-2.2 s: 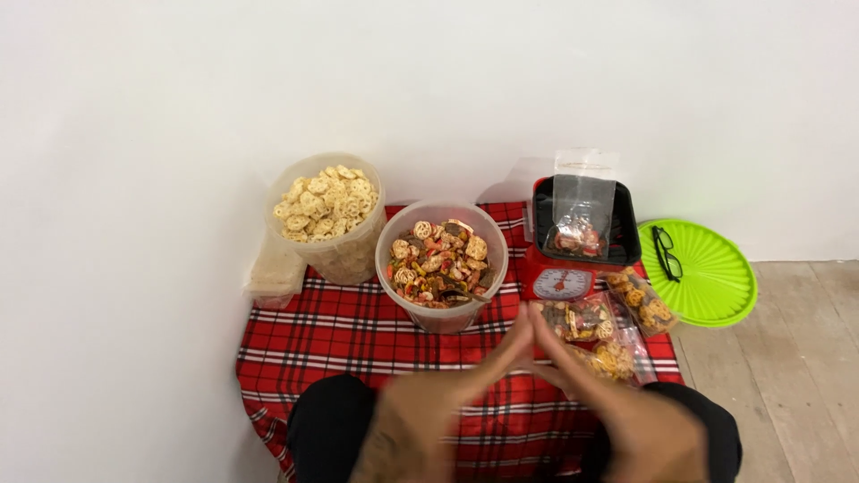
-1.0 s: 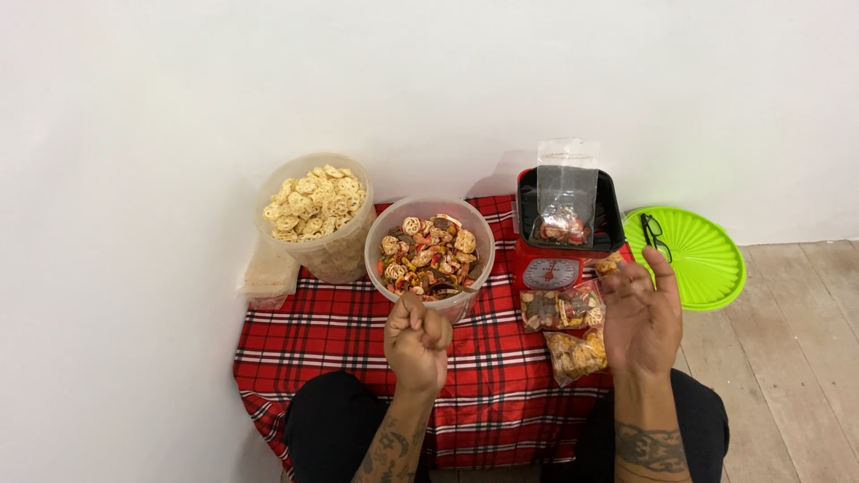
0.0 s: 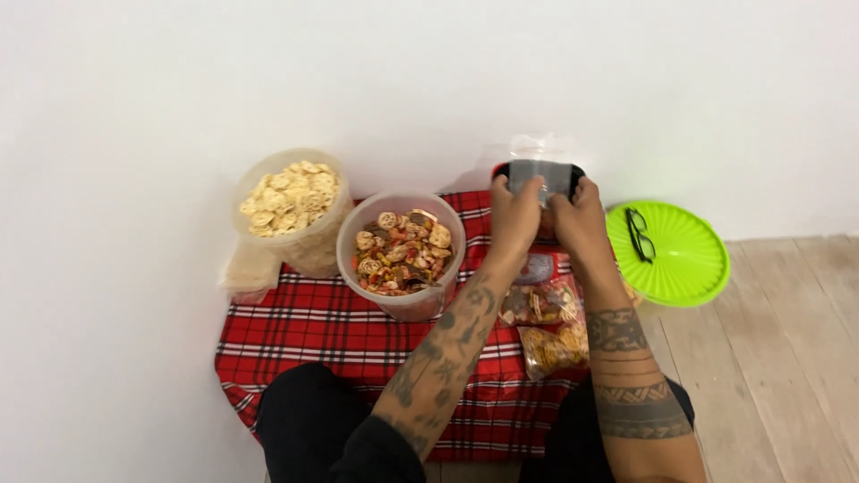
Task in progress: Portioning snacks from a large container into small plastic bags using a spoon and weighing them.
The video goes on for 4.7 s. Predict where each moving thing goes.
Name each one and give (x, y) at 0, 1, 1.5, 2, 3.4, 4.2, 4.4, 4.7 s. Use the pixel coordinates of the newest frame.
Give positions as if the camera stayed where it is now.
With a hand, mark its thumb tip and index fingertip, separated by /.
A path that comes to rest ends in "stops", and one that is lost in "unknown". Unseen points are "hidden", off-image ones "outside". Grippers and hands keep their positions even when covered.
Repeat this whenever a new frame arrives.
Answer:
small clear zip bag of snacks: (541, 185) (349, 289) (319, 292) (329, 291) (335, 288) stops
metal spoon: (427, 282) (427, 282) (427, 282) (431, 258) (421, 271) (428, 266) stops
left hand: (555, 175)/(514, 175) (354, 328)/(339, 270) (326, 308)/(304, 270) (346, 308)/(316, 270) (333, 285)/(326, 262) (343, 289)/(327, 261) stops
right hand: (545, 198)/(577, 178) (408, 298)/(398, 285) (425, 280)/(424, 261) (423, 251)/(418, 243) (423, 272)/(418, 258) (447, 255)/(442, 252) (448, 253)/(443, 249) (455, 248)/(448, 243)

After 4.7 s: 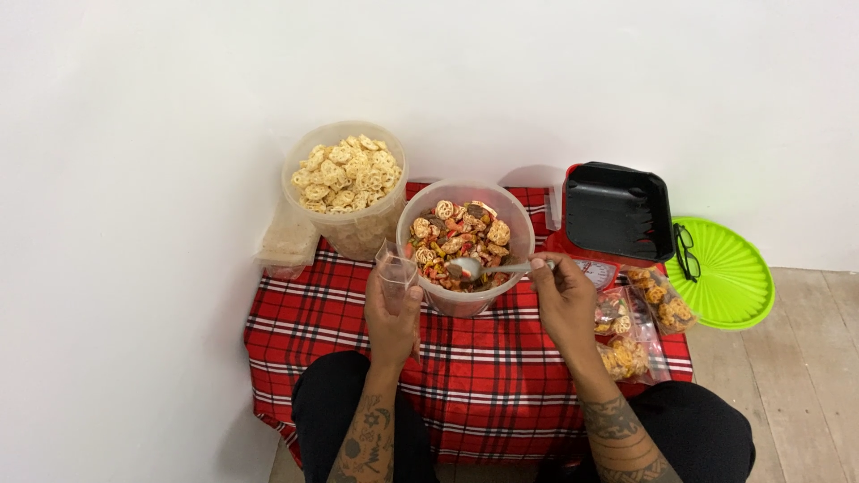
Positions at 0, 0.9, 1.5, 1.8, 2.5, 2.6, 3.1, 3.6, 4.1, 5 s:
small clear zip bag of snacks: (396, 282) (442, 304) (467, 337) (471, 368) (462, 364) (476, 372) (477, 353) (470, 360) (476, 359) (477, 349)
metal spoon: (497, 270) (527, 280) (502, 333) (507, 342) (505, 331) (522, 333) (510, 335) (503, 343) (508, 340) (504, 332)
left hand: (419, 289)/(390, 256) (465, 320)/(430, 264) (489, 372)/(487, 307) (471, 376)/(504, 352) (421, 388)/(506, 324) (385, 440)/(509, 388) (470, 398)/(506, 351) (468, 398)/(504, 334) (452, 371)/(506, 335) (469, 376)/(495, 328)
right hand: (539, 263)/(531, 257) (585, 270)/(574, 265) (517, 336)/(511, 337) (523, 342)/(512, 342) (522, 323)/(515, 320) (544, 322)/(538, 318) (529, 330)/(525, 323) (522, 342)/(516, 338) (521, 345)/(514, 335) (528, 329)/(521, 320)

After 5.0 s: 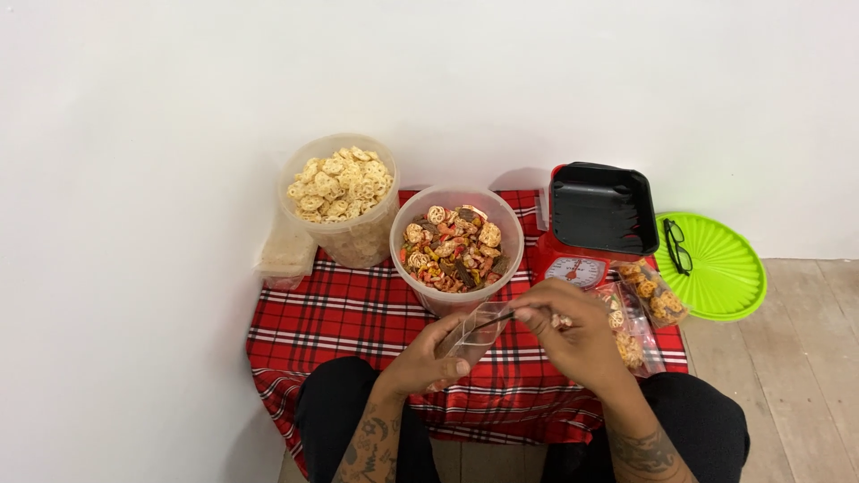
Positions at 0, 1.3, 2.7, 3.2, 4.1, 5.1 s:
small clear zip bag of snacks: (470, 339) (406, 298) (409, 283) (427, 286) (478, 333) (478, 336)
metal spoon: (494, 321) (521, 240) (518, 241) (527, 250) (521, 303) (513, 312)
left hand: (461, 364)/(487, 319) (414, 312)/(423, 267) (442, 308)/(396, 260) (452, 306)/(410, 262) (483, 355)/(495, 310) (479, 352)/(494, 318)
right hand: (517, 317)/(510, 308) (556, 237)/(551, 239) (567, 230)/(545, 228) (577, 233)/(553, 229) (544, 295)/(540, 289) (538, 304)/(530, 302)

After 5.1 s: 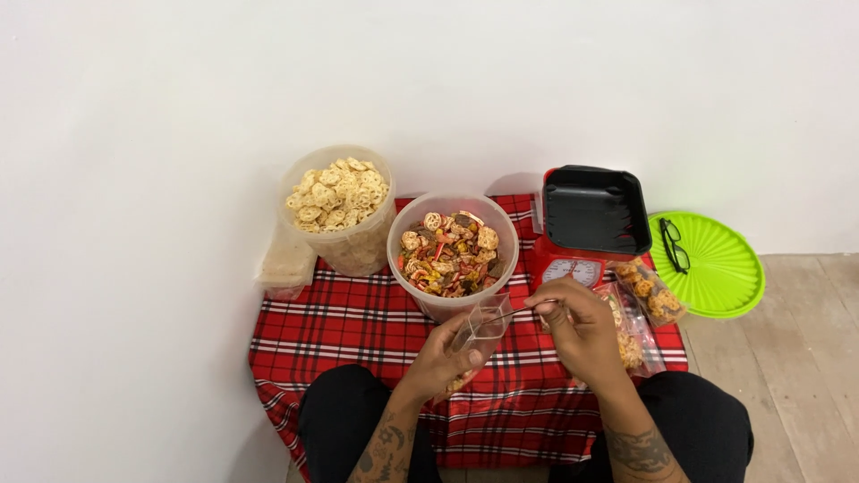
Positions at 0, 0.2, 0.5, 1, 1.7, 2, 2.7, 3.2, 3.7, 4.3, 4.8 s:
left hand: (479, 354)/(494, 320) (482, 356)/(498, 322) (487, 363)/(501, 328) (486, 354)/(498, 317) (496, 359)/(498, 315) (511, 366)/(498, 314) (512, 362)/(495, 314) (479, 361)/(504, 328) (495, 395)/(507, 351) (492, 389)/(508, 335) (496, 379)/(506, 323)
right hand: (535, 304)/(528, 303) (520, 320)/(510, 317) (516, 328)/(504, 327) (534, 306)/(527, 310) (529, 305)/(522, 303) (520, 304)/(510, 305) (535, 299)/(523, 301) (522, 300)/(517, 304) (543, 296)/(536, 297) (551, 304)/(548, 305) (530, 312)/(526, 311)

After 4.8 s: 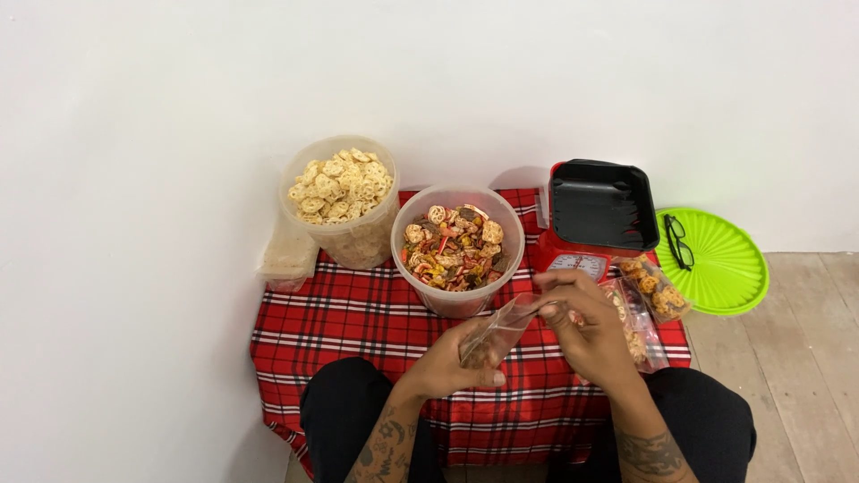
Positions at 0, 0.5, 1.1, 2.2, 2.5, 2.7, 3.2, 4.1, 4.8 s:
small clear zip bag of snacks: (498, 333) (499, 327) (481, 313) (435, 329) (504, 328) (540, 300) (649, 179) (630, 178) (626, 177)
metal spoon: (523, 315) (538, 304) (677, 268) (493, 273) stops
left hand: (501, 377)/(511, 320) (501, 369)/(503, 318) (491, 355)/(484, 306) (446, 341)/(434, 292) (493, 338)/(497, 307) (540, 309)/(528, 277) (630, 204)/(611, 170) (614, 184)/(565, 165) (642, 167)/(585, 167)
right hand: (537, 310)/(532, 308) (563, 299)/(558, 297) (734, 266)/(716, 264) (504, 297)/(509, 264) (531, 325)/(534, 318) (566, 334)/(560, 288) (641, 202)/(653, 195) (659, 194)/(698, 163) (630, 208)/(644, 197)

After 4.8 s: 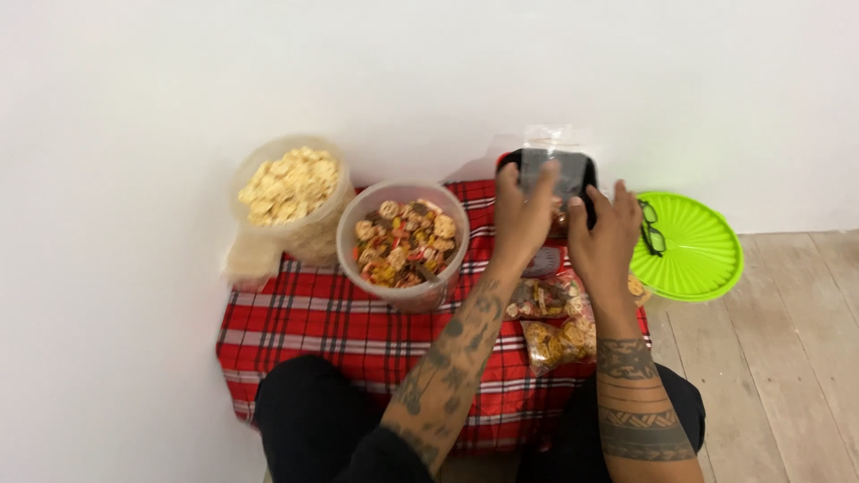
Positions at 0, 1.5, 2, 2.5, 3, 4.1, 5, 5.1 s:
small clear zip bag of snacks: (552, 174) (318, 291) (304, 278) (324, 288) (326, 295) (331, 293) stops
metal spoon: (425, 274) (425, 274) (425, 274) (412, 284) (397, 277) (420, 261) (423, 271) (425, 273)
left hand: (562, 165)/(521, 164) (358, 302)/(315, 263) (338, 291)/(306, 261) (361, 297)/(317, 265) (359, 297)/(326, 265) (364, 295)/(328, 261) (364, 296)/(328, 261) (371, 299)/(330, 261)
right hand: (571, 204)/(587, 191) (447, 276)/(462, 239) (461, 246)/(455, 231) (430, 299)/(416, 287) (408, 291)/(397, 279) (425, 265)/(421, 260) (437, 261)/(434, 261) (446, 258)/(443, 257)

